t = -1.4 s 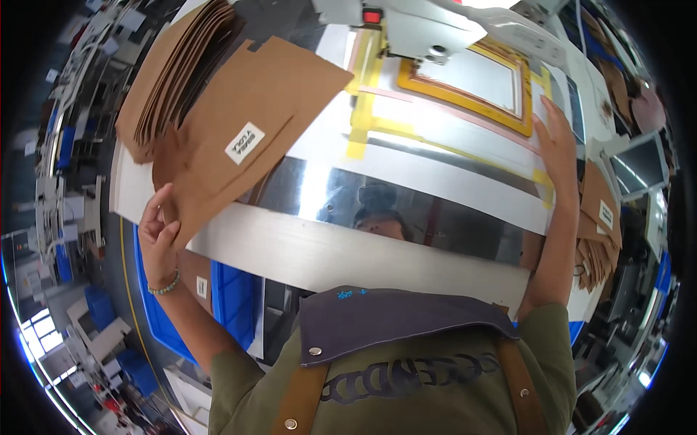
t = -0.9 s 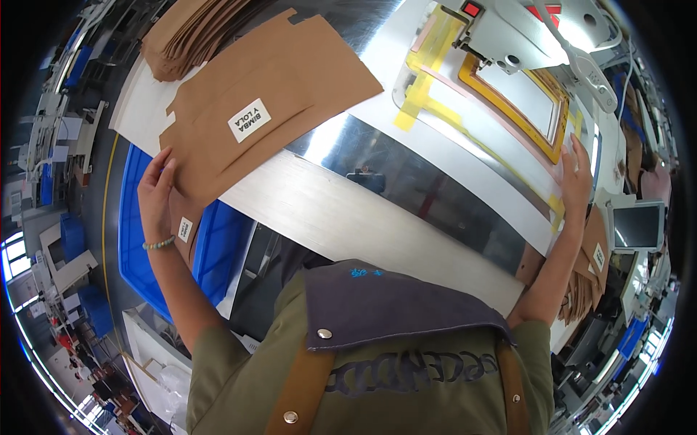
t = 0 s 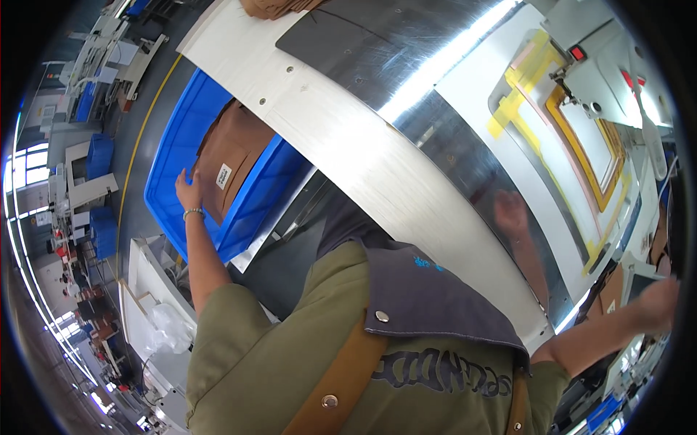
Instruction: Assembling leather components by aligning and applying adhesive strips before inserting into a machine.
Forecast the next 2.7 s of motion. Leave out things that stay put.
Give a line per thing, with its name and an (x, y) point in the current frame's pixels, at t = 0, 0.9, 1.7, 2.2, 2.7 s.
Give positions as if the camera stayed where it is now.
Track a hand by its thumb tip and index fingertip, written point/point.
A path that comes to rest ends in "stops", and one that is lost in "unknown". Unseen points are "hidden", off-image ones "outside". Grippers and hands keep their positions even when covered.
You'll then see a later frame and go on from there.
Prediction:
left hand: (202, 168)/(187, 167) (402, 25)/(421, 12) (536, 161)/(563, 135) (540, 151)/(551, 134) (551, 133)/(544, 130)
right hand: (555, 223)/(564, 206) (621, 275)/(623, 257) (565, 200)/(568, 179) (569, 189)/(579, 174) (575, 187)/(575, 182)

